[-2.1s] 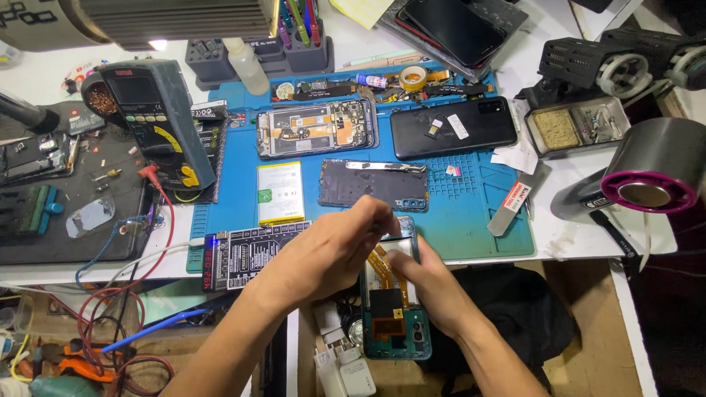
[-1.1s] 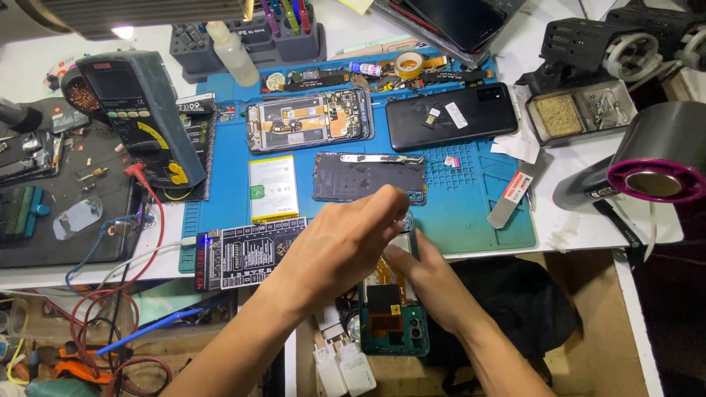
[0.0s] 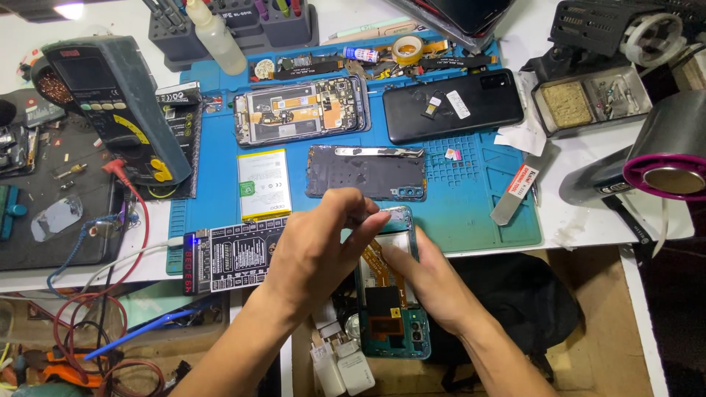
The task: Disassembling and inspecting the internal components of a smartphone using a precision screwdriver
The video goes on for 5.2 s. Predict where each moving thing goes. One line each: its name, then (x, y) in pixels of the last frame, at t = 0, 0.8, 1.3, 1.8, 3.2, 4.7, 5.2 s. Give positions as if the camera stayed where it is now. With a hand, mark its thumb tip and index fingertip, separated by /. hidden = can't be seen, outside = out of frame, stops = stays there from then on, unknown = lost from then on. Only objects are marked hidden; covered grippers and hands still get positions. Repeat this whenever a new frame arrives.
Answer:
dark precision screwdriver: (360, 218) (361, 216) (362, 215) (351, 210) hidden (299, 229) (306, 227)
left hand: (381, 223)/(361, 206) (379, 222)/(363, 232) (383, 223)/(366, 235) (360, 216)/(367, 205) (336, 161)/(339, 160) (321, 236)/(292, 224) (324, 233)/(297, 222)
right hand: (384, 241)/(372, 216) (387, 246)/(376, 227) (387, 246)/(376, 225) (388, 247)/(376, 229) (389, 247)/(378, 233) (388, 250)/(374, 237) (387, 251)/(372, 237)

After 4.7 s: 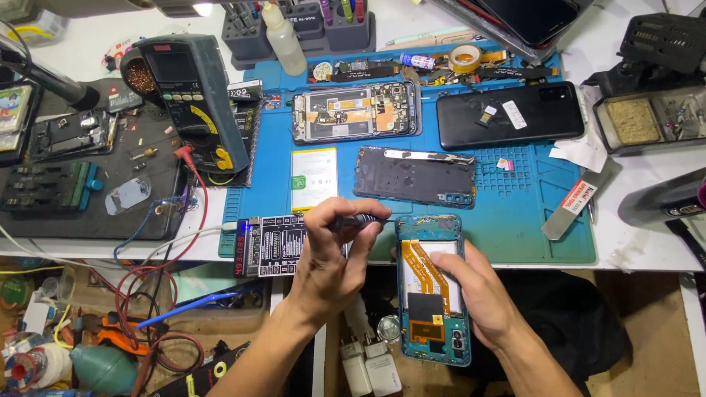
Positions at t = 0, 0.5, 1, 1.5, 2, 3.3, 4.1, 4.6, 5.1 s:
dark precision screwdriver: (355, 222) (361, 221) (383, 223) (386, 220) (377, 202) (382, 208) (381, 201) (376, 200) (349, 195)
left hand: (374, 231)/(351, 216) (376, 228)/(355, 215) (379, 236)/(379, 224) (384, 232)/(382, 224) (413, 205)/(382, 187) (400, 225)/(370, 194) (400, 218)/(375, 181) (390, 215)/(376, 188) (366, 204)/(331, 186)

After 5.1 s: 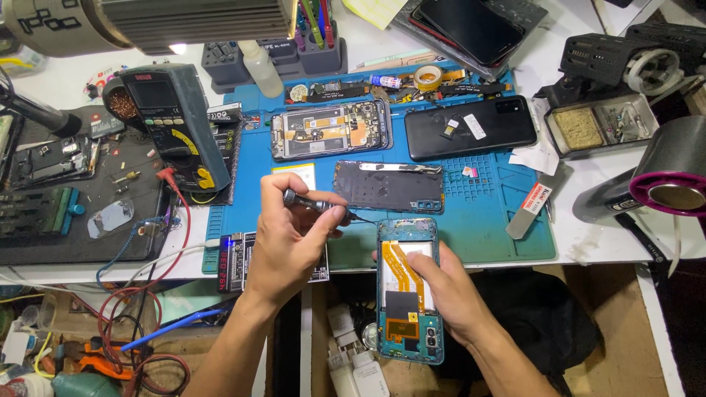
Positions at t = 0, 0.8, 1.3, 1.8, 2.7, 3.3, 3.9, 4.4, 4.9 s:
opened teal smartphone with orange flex cables: (409, 290) (436, 271) (440, 272) (441, 272) (446, 263) (449, 253) (448, 253) (400, 233) (391, 347)
dark precision screwdriver: (321, 206) (350, 260) (362, 238) (363, 228) (340, 265) (326, 291) (327, 295) (273, 264) (348, 235)
left hand: (337, 213)/(304, 199) (317, 288)/(342, 253) (372, 244)/(356, 244) (366, 232)/(349, 238) (362, 261)/(361, 276) (371, 296)/(338, 287) (376, 303)/(340, 292) (317, 255)/(286, 262) (378, 269)/(347, 245)
right hand: (407, 253)/(389, 240) (449, 237)/(415, 230) (453, 237)/(417, 230) (455, 236)/(419, 227) (468, 234)/(431, 217) (480, 237)/(465, 197) (480, 238)/(468, 198) (521, 240)/(424, 223) (386, 324)/(364, 325)

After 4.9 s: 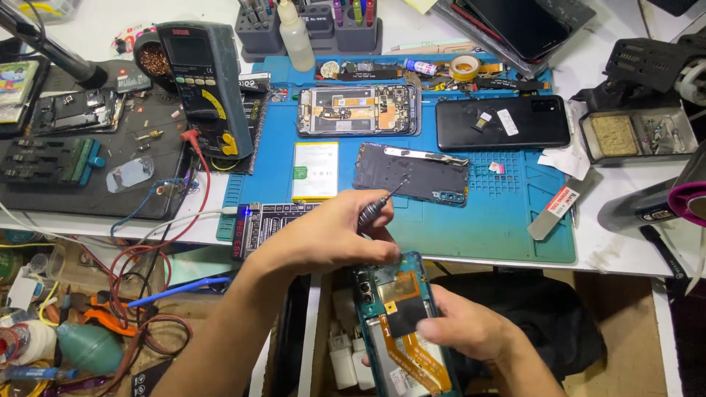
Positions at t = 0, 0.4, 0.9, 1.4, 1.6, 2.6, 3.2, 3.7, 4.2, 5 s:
opened teal smartphone with orange flex cables: (404, 329) (409, 303) (419, 292) (419, 292) (414, 301) (405, 295) stops
dark precision screwdriver: (373, 213) (278, 178) (304, 226) (258, 139) (250, 141) (354, 220) (361, 221) (367, 221) hidden hidden
left hand: (399, 250)/(371, 222) (288, 207)/(302, 154) (309, 241)/(329, 219) (280, 148)/(282, 123) (262, 142)/(174, 75) (355, 235)/(355, 203) (386, 240)/(401, 214) (371, 224)/(380, 201) (412, 233)/(380, 203) (400, 241)/(370, 208)
right hand: (399, 306)/(374, 306) (406, 287)/(384, 274) (416, 273)/(397, 251) (410, 271)/(397, 259) (404, 273)/(394, 267) (399, 272)/(384, 268) (398, 273)/(386, 271) (398, 272)/(386, 266) (397, 272)/(387, 268) (411, 297)/(400, 271)

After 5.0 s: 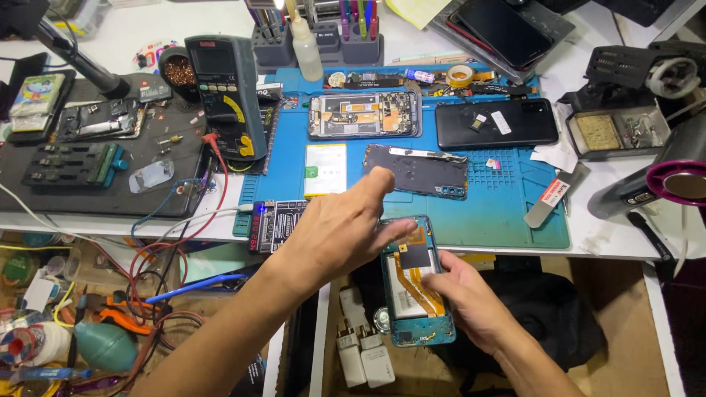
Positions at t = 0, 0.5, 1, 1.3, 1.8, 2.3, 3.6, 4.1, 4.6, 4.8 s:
dark precision screwdriver: hidden (379, 204) (379, 200) (373, 195) (404, 228) (372, 228) (387, 237) (388, 239) (381, 233) (382, 234)
left hand: (409, 222)/(381, 193) (404, 221)/(380, 189) (387, 218)/(386, 189) (378, 209)/(380, 188) (415, 244)/(411, 220) (376, 240)/(378, 222) (412, 259)/(382, 231) (410, 260)/(381, 225) (407, 258)/(378, 221) (406, 256)/(379, 219)
right hand: (419, 279)/(408, 258) (421, 279)/(440, 262) (422, 279)/(405, 238) (425, 277)/(404, 241) (429, 256)/(416, 269) (419, 264)/(420, 276) (420, 260)/(418, 269) stops

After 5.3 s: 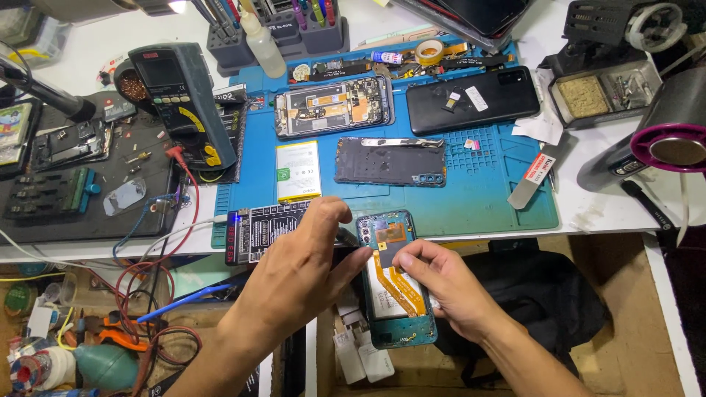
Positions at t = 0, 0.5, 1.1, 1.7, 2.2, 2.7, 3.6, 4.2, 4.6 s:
dark precision screwdriver: (345, 237) (353, 242) (370, 212) (387, 219) (400, 228) hidden hidden hidden hidden
left hand: (365, 255)/(346, 222) (363, 255)/(359, 233) (379, 220)/(373, 203) (396, 229)/(394, 212) (402, 236)/(404, 220) (437, 225)/(403, 221) (443, 250)/(410, 225) (445, 252)/(413, 221) (446, 257)/(420, 222)
right hand: (399, 257)/(397, 268) (398, 257)/(392, 268) (397, 260)/(404, 275) (398, 273)/(407, 289) (397, 273)/(404, 287) (400, 274)/(402, 287) (400, 276)/(405, 278) (403, 277)/(400, 275) (404, 275)/(409, 278)

